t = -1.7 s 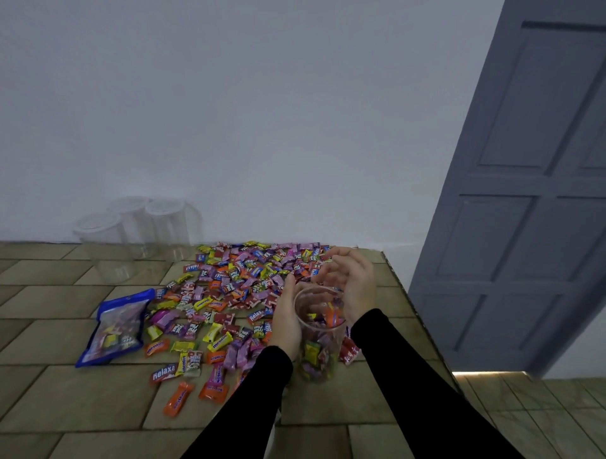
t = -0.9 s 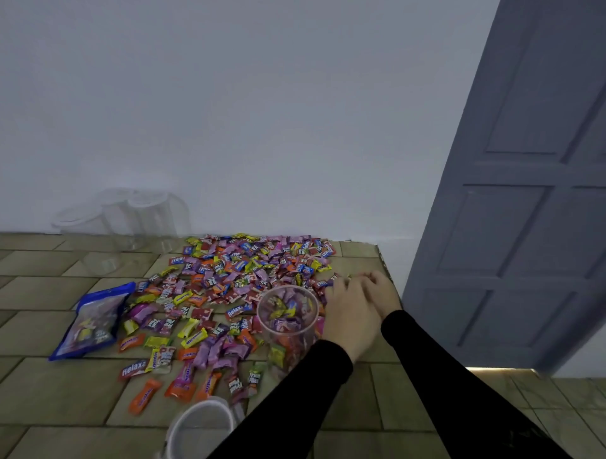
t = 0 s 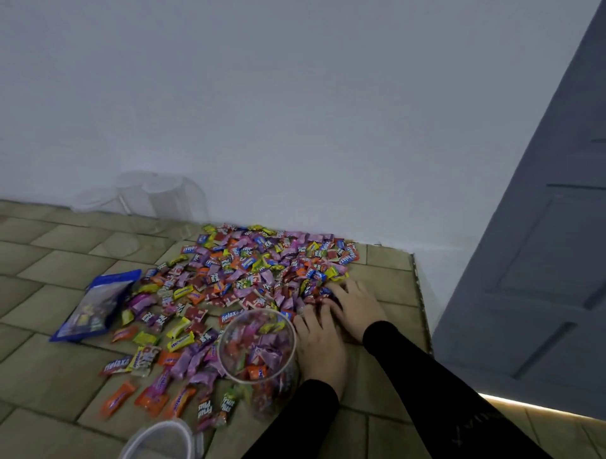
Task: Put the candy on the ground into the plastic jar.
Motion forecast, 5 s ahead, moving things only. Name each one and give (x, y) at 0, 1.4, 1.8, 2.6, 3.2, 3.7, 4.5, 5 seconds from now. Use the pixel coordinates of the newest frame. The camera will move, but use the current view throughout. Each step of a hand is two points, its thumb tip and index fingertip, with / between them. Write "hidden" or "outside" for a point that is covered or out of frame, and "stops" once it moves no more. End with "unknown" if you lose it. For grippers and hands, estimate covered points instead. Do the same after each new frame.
handful of pink and purple candies: hidden hidden (241, 251) (218, 284) (225, 287) (246, 346) hidden hidden
handful of red, blue and purple candies: hidden (375, 250) (340, 237) (327, 255) (323, 257) (323, 256) (310, 256) (294, 267)
left hand: (337, 333)/(330, 318) (360, 249)/(365, 232) (258, 225)/(269, 216) (245, 270)/(242, 262) (248, 276)/(251, 267) (248, 278)/(257, 267) (228, 288)/(281, 315) (238, 286)/(282, 316)
right hand: (324, 296)/(327, 283) (362, 257)/(359, 271) (331, 227)/(317, 252) (309, 244)/(294, 270) (304, 247)/(293, 278) (304, 248)/(293, 277) (295, 255)/(275, 276) (269, 273)/(259, 271)

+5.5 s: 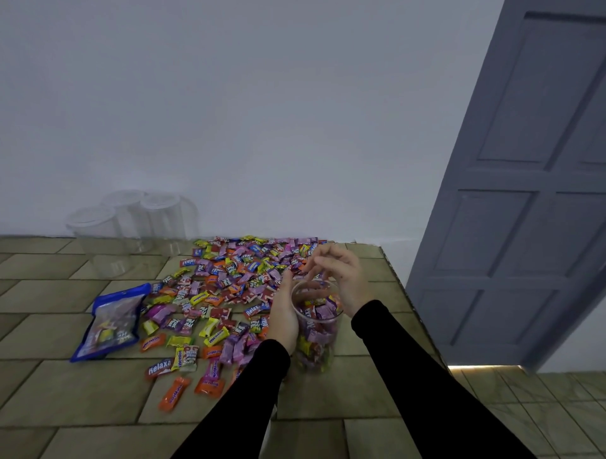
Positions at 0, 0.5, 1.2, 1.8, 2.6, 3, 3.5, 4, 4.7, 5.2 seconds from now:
handful of yellow and blue candies: hidden hidden hidden (319, 267) (302, 252) (292, 249) (289, 233) (299, 263) (293, 274) (323, 301)
handful of orange and red candies: hidden hidden (331, 254) (322, 256) (324, 240) (326, 235) (331, 222) (342, 238) (350, 241) (342, 240)
left hand: (289, 268)/(319, 281) (290, 274)/(305, 287) (332, 277)/(319, 259) (324, 266)/(321, 259) (300, 252)/(308, 242) (289, 248)/(296, 240) (284, 225)/(291, 221) (296, 252)/(304, 249) (303, 274)/(312, 271) (311, 264)/(312, 257)
right hand: (315, 260)/(311, 263) (338, 258)/(335, 266) (327, 254)/(329, 248) (319, 255)/(322, 253) (323, 235)/(323, 237) (324, 230)/(325, 232) (327, 216)/(325, 221) (337, 230)/(334, 232) (345, 235)/(339, 238) (337, 235)/(334, 236)

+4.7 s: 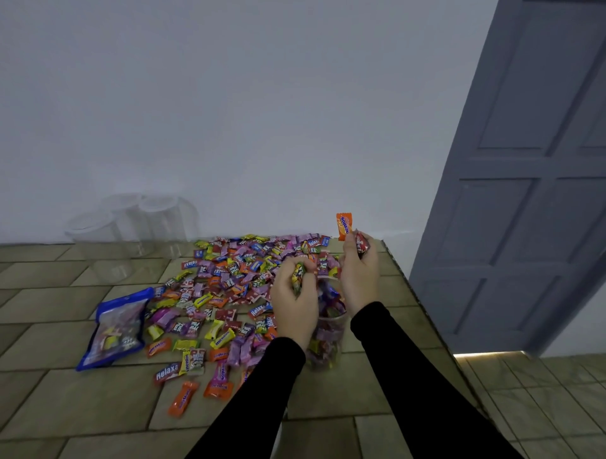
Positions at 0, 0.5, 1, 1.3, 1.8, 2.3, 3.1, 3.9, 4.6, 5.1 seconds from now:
handful of yellow and blue candies: (299, 274) (331, 300) hidden hidden hidden hidden hidden hidden hidden hidden
handful of orange and red candies: (354, 238) (346, 237) (346, 240) (348, 255) (338, 253) (323, 295) hidden hidden hidden hidden
left hand: (308, 273)/(318, 270) (317, 263)/(317, 256) (291, 267)/(322, 267) (289, 264)/(319, 265) (292, 263)/(321, 270) (290, 263)/(319, 270) (292, 264)/(318, 269) (212, 288)/(215, 282) (196, 274)/(177, 268) (206, 268)/(195, 275)
right hand: (350, 232)/(344, 236) (341, 232)/(338, 234) (342, 238)/(340, 240) (337, 257)/(337, 256) (329, 265)/(321, 252) (333, 236)/(306, 252) (309, 288)/(311, 290) (221, 277)/(222, 281) (193, 257)/(198, 249) (189, 252)/(197, 244)

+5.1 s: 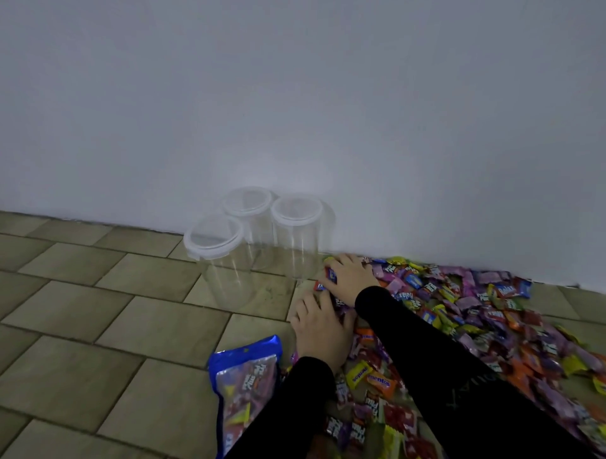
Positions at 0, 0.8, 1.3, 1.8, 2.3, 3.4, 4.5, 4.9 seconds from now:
handful of green and purple candies: hidden (344, 324) (345, 316) (374, 308) (480, 309) outside outside outside
handful of green and red candies: (330, 274) (359, 293) (367, 279) (407, 259) (552, 235) outside outside outside
left hand: (353, 315)/(330, 314) (344, 322)/(336, 316) (353, 312)/(345, 317) (385, 300)/(388, 312) (500, 299)/(496, 307) outside outside outside
right hand: (320, 276)/(326, 262) (349, 295)/(357, 287) (371, 289)/(362, 275) (412, 259)/(401, 247) (581, 231)/(542, 214) outside outside outside

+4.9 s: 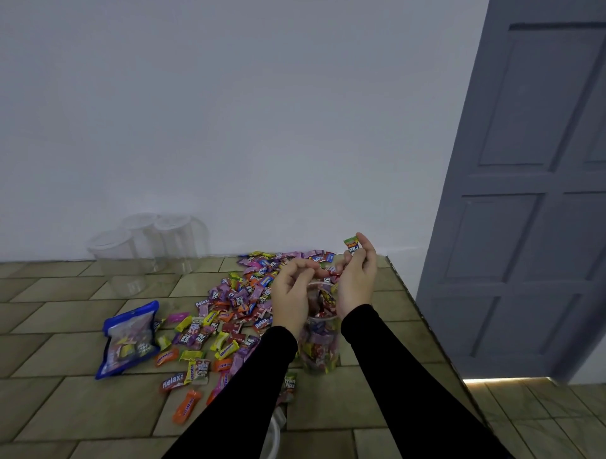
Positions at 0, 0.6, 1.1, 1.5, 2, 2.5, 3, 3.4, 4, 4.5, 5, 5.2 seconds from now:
handful of green and red candies: (352, 247) (336, 252) (330, 265) (315, 297) hidden hidden hidden hidden hidden hidden hidden hidden
handful of orange and mixed candies: hidden hidden hidden hidden hidden hidden hidden hidden (209, 359) (222, 343) (215, 314) (227, 293)
handful of purple and mixed candies: hidden hidden hidden hidden hidden hidden hidden (256, 360) (256, 345) (253, 336) (238, 297) (242, 275)
left hand: (308, 271)/(318, 270) (289, 267)/(320, 279) (297, 283)/(317, 282) (289, 267)/(317, 281) (286, 274)/(319, 286) (287, 275)/(321, 287) (257, 316)/(263, 314) (230, 356)/(212, 339) (235, 357)/(225, 339) (230, 345)/(230, 331) (215, 309)/(216, 307) (229, 288)/(230, 286)
right hand: (360, 249)/(354, 233) (348, 249)/(334, 239) (333, 259)/(326, 257) (323, 271)/(319, 259) (305, 302)/(296, 291) (315, 309)/(308, 299) (253, 315)/(249, 311) (253, 363)/(248, 346) (247, 356)/(246, 336) (258, 339)/(249, 329) (232, 302)/(231, 296) (240, 273)/(236, 268)

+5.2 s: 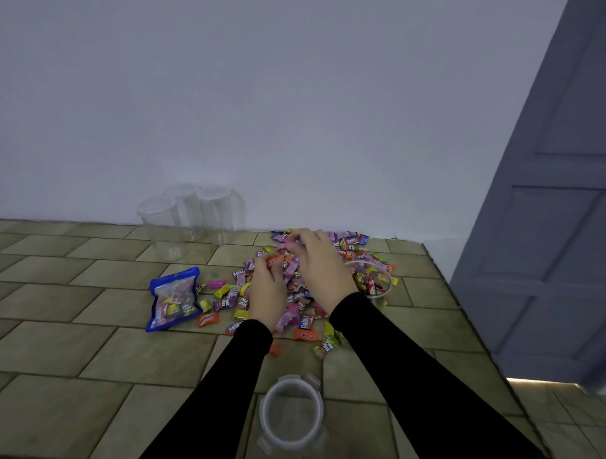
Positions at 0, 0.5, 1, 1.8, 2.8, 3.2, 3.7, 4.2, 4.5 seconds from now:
handful of orange and mixed candies: (274, 262) (317, 236) (347, 234) (368, 276) hidden hidden hidden hidden hidden
handful of purple and mixed candies: (294, 245) (393, 229) (396, 229) (400, 231) (370, 275) (370, 275) hidden hidden hidden
left hand: (277, 257)/(277, 256) (321, 230)/(323, 226) (351, 230)/(354, 224) (347, 247)/(362, 244) (340, 252)/(370, 261) (341, 253)/(371, 261) (340, 252)/(374, 267) (344, 249)/(361, 261) (341, 252)/(365, 267)
right hand: (293, 243)/(288, 238) (386, 218)/(377, 217) (391, 219)/(382, 218) (393, 217)/(383, 218) (375, 226)/(356, 238) (373, 277)/(357, 258) (356, 278)/(350, 260) (394, 279)/(375, 269) (364, 276)/(360, 271)

